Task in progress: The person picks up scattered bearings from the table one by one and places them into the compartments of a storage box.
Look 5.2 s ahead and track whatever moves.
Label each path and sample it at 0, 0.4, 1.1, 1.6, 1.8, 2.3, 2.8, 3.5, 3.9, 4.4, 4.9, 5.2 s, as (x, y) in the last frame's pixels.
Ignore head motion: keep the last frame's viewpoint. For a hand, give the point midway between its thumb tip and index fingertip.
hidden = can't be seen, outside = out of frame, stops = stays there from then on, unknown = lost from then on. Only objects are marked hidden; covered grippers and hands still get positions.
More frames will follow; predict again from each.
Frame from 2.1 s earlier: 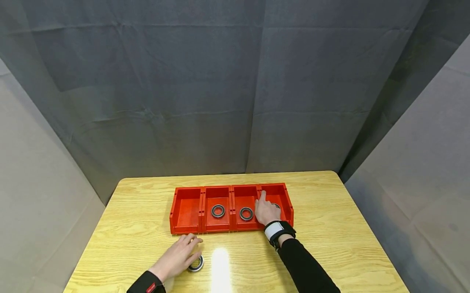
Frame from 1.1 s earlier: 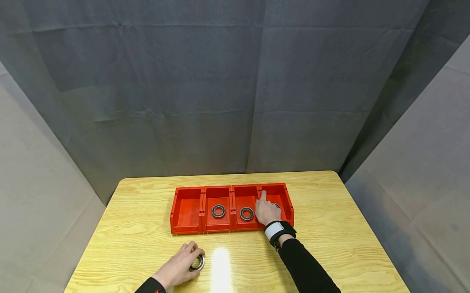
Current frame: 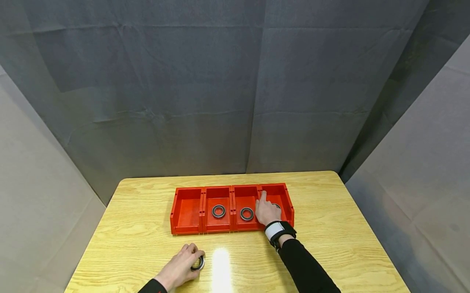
black and silver ball bearing: (197, 262) (196, 261) (193, 250) (189, 236) (188, 232) (187, 221) (189, 215) stops
left hand: (204, 262) (204, 260) (200, 248) (197, 236) (196, 231) (194, 220) (195, 214) stops

